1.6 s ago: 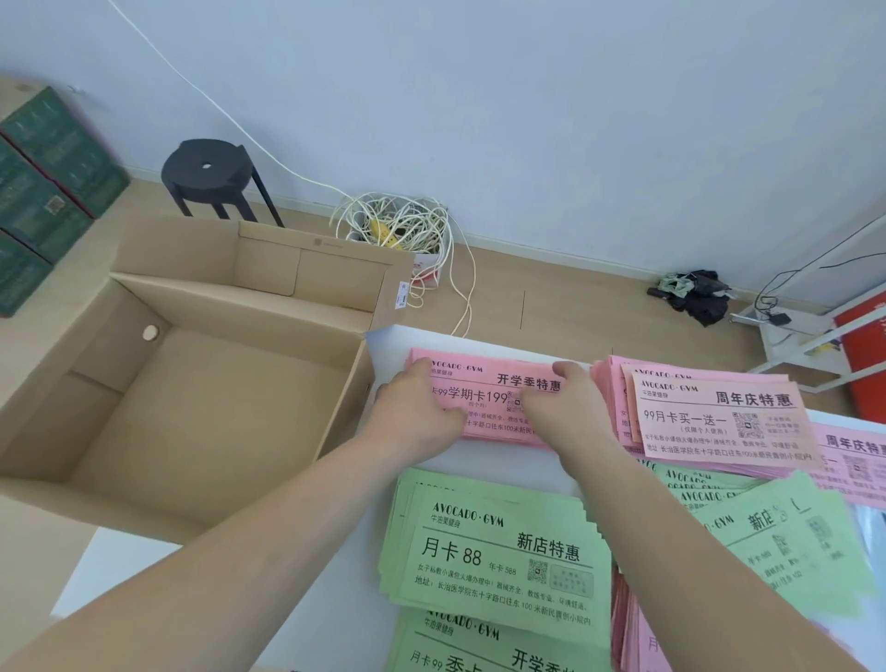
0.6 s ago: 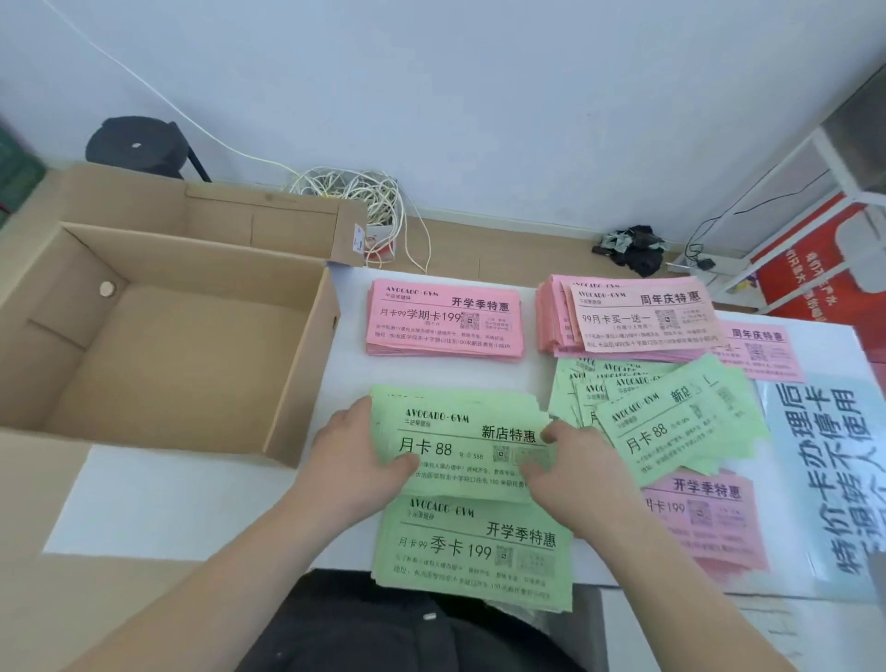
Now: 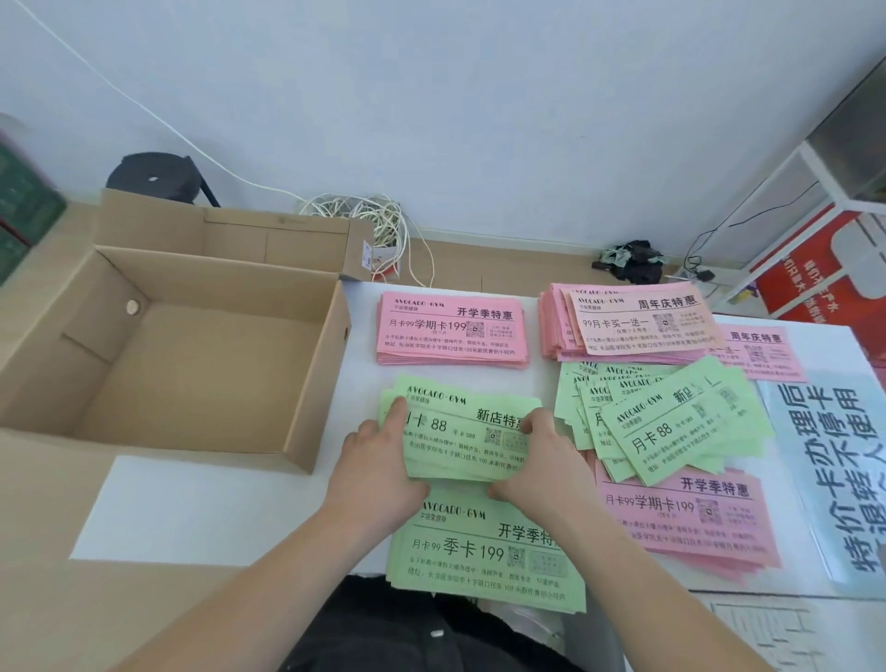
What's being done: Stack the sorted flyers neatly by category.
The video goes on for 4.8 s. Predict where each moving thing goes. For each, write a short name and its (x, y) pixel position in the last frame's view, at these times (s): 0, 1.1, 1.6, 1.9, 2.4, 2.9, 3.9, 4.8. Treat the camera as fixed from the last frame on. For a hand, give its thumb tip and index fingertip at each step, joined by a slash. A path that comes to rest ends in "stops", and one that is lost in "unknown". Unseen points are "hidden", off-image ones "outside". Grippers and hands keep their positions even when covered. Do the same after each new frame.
neat stack of green 88 flyers: (462, 430) (451, 390) stops
stack of green 199 flyers: (487, 550) (487, 550) (485, 543) (479, 527) (452, 478) (442, 475) (469, 472) (469, 472)
left hand: (422, 480)/(402, 395) (398, 430)/(399, 367) (439, 587)/(429, 473) (432, 577)/(432, 490) (409, 540)/(397, 461) (526, 482)/(501, 457) (631, 370)/(630, 349) (594, 320)/(578, 311)
right hand: (492, 490)/(521, 431) (487, 433)/(486, 377) (508, 591)/(553, 526) (525, 603)/(554, 545) (496, 535)/(508, 493) (542, 475)/(562, 459) (716, 379)/(747, 381) (654, 310)/(663, 314)

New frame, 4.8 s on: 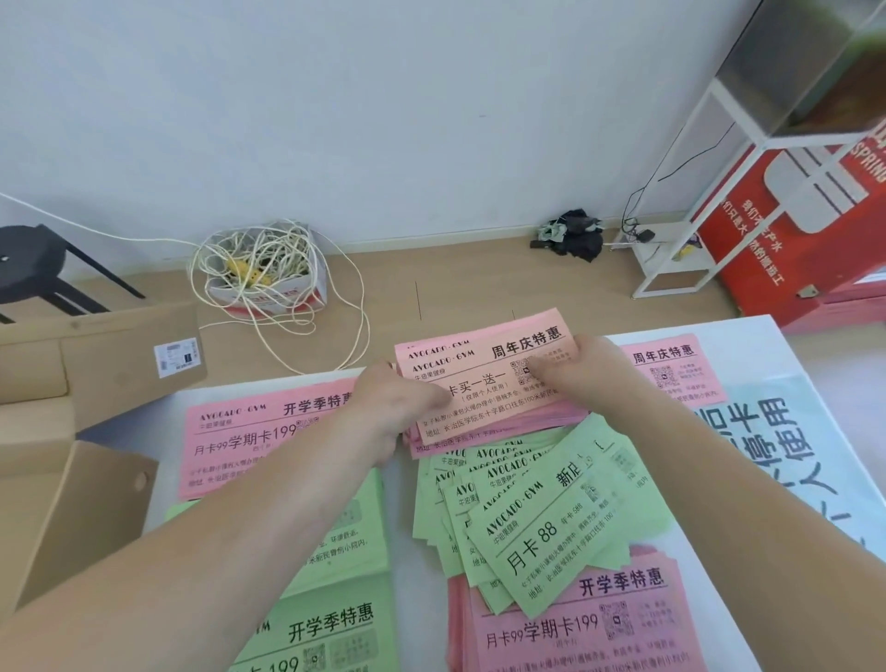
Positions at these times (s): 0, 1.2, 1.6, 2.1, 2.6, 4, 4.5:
thick stack of peach-pink anniversary flyers: (487, 378) (501, 367) (505, 371) (503, 381) (498, 379) (501, 373) (514, 371)
few loose pink anniversary flyers: (667, 371) (655, 395) (692, 401) (737, 353) (675, 385) (705, 383) (705, 383)
left hand: (446, 399)/(430, 386) (517, 394)/(518, 358) (498, 397)/(507, 356) (480, 402)/(487, 359) (438, 378)/(394, 349) (492, 390)/(459, 389) (486, 377)/(481, 374)
right hand: (528, 361)/(544, 357) (618, 419)/(637, 351) (643, 400)/(658, 360) (666, 343)/(654, 321) (650, 380)/(623, 336) (543, 351)/(550, 355) (557, 344)/(559, 347)

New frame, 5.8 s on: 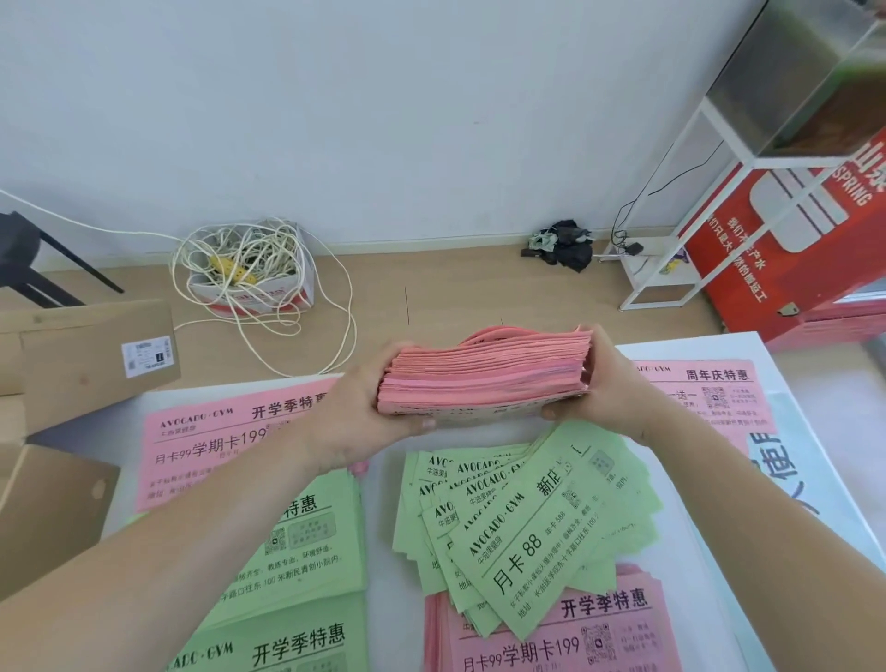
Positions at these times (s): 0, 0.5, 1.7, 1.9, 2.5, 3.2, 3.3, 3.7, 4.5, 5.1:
thick stack of peach-pink anniversary flyers: (485, 374) (488, 397) (458, 380) (460, 380) (466, 379) (494, 382) (491, 384) (477, 387) (473, 400) (490, 401)
left hand: (438, 423)/(438, 353) (436, 444)/(430, 359) (449, 377)/(418, 331) (392, 324)/(404, 326) (445, 397)/(408, 331) (442, 430)/(431, 350) (439, 425)/(423, 347) (432, 438)/(404, 300) (424, 452)/(426, 373) (431, 452)/(416, 365)
right hand: (546, 420)/(560, 353) (552, 317)/(549, 348) (456, 424)/(495, 354) (458, 425)/(486, 322) (465, 427)/(484, 352) (541, 426)/(553, 352) (545, 429)/(544, 355) (548, 404)/(504, 351) (528, 417)/(497, 355) (560, 335)/(561, 346)

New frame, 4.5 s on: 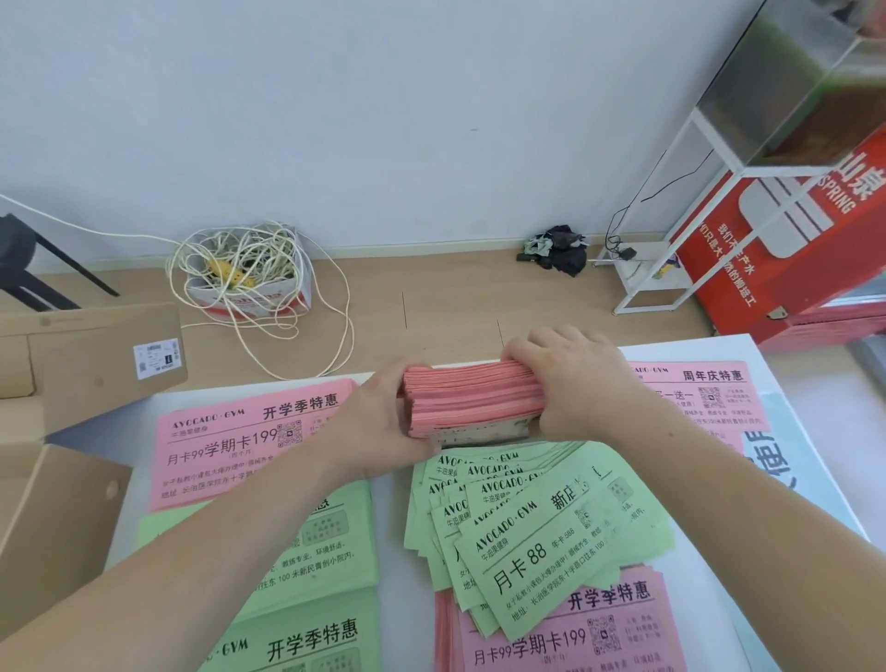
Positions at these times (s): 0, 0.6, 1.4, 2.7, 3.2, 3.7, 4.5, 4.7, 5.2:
thick stack of peach-pink anniversary flyers: (482, 400) (498, 401) (502, 396) (497, 398) (494, 403) (503, 378) (487, 388) stops
left hand: (435, 451)/(436, 375) (441, 451)/(426, 366) (437, 364)/(430, 370) (451, 437)/(456, 358) (450, 438)/(442, 367) (456, 377)/(430, 345) (480, 433)/(466, 329) (477, 459)/(467, 338) (476, 451)/(470, 342)
right hand: (535, 416)/(504, 356) (566, 337)/(566, 348) (551, 339)/(546, 363) (561, 337)/(561, 346) (560, 427)/(535, 365) (560, 378)/(537, 317) (503, 430)/(461, 316) (509, 467)/(464, 323) (503, 456)/(466, 316)

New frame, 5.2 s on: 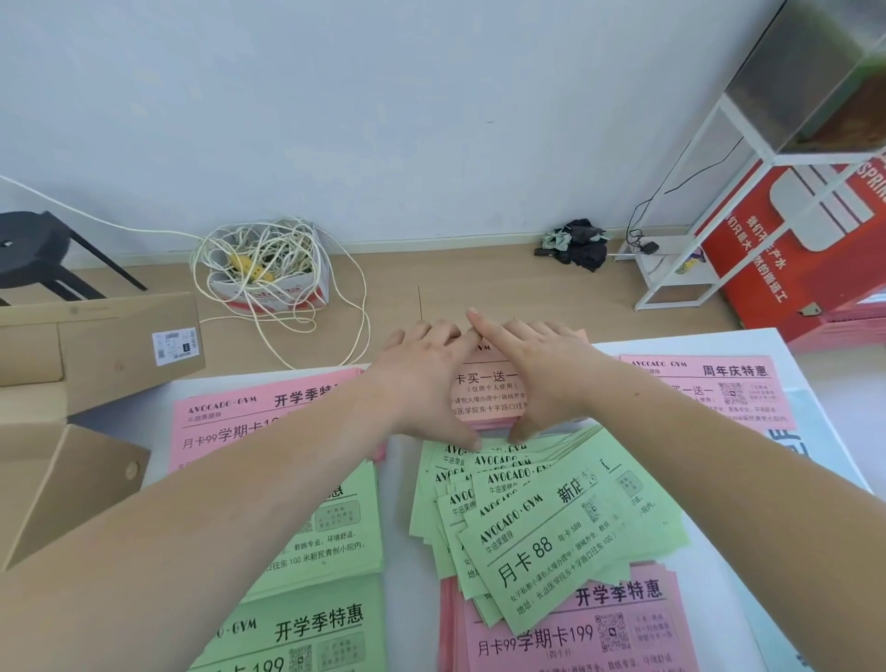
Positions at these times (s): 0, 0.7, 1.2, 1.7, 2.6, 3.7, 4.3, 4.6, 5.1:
thick stack of peach-pink anniversary flyers: (490, 381) (486, 379) (483, 378) (480, 383) (472, 382) (500, 402) (505, 415) stops
messy pile of green 88 flyers: (551, 527) (551, 527) (551, 527) (551, 527) (551, 527) (551, 527) (554, 534) (555, 534) (557, 587)
uneven stack of pink 199 flyers: (570, 626) (570, 626) (570, 626) (570, 626) (570, 626) (570, 626) (570, 626) (551, 656) outside
left hand: (482, 442)/(478, 332) (475, 436)/(478, 335) (485, 424)/(473, 346) (475, 434)/(472, 346) (455, 430)/(452, 321) (437, 398)/(431, 355) (520, 528)/(489, 444) (520, 537)/(481, 439) (529, 595)/(485, 477)
right hand: (510, 448)/(474, 306) (501, 435)/(476, 305) (475, 438)/(476, 298) (466, 430)/(468, 309) (485, 439)/(474, 302) (591, 384)/(604, 363) (604, 579)/(666, 534) (578, 644)/(676, 570) outside/(689, 600)

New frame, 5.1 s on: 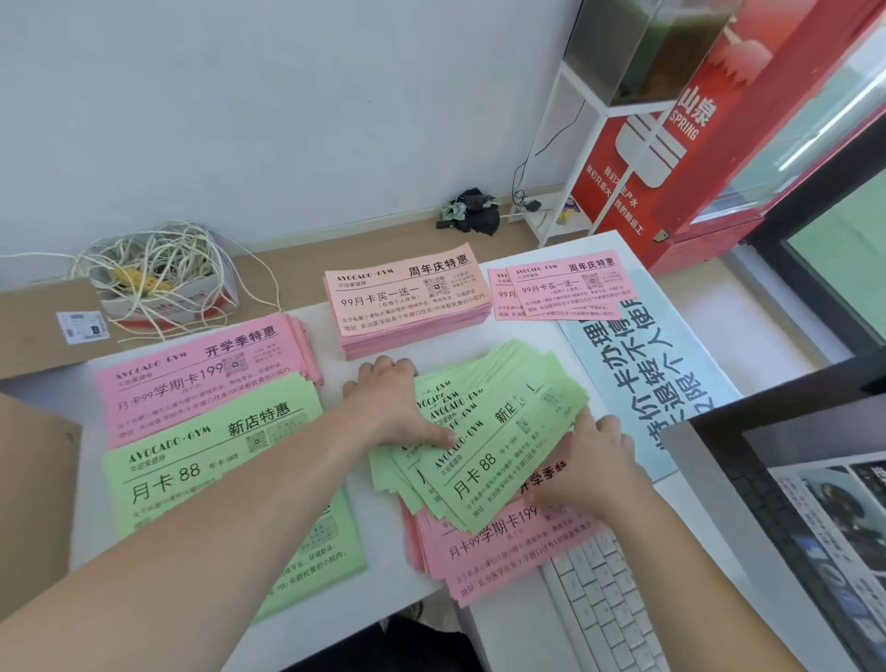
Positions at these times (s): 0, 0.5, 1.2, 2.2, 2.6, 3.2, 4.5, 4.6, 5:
messy pile of green 88 flyers: (482, 432) (476, 434) (475, 420) (474, 379) (461, 373) (444, 392) (466, 374) stops
left hand: (461, 443)/(414, 377) (455, 440)/(421, 369) (472, 431)/(466, 380) (447, 385)/(439, 354) (423, 384)/(431, 347) (418, 409)/(397, 351) (433, 409)/(420, 351) (431, 400)/(420, 358) (439, 396)/(426, 370)
right hand: (520, 497)/(576, 417) (490, 424)/(504, 395) (510, 409)/(555, 307) (504, 381)/(487, 341) (514, 368)/(481, 346) (497, 383)/(483, 342) (494, 394)/(474, 351) (490, 390)/(473, 349) (486, 391)/(456, 330)

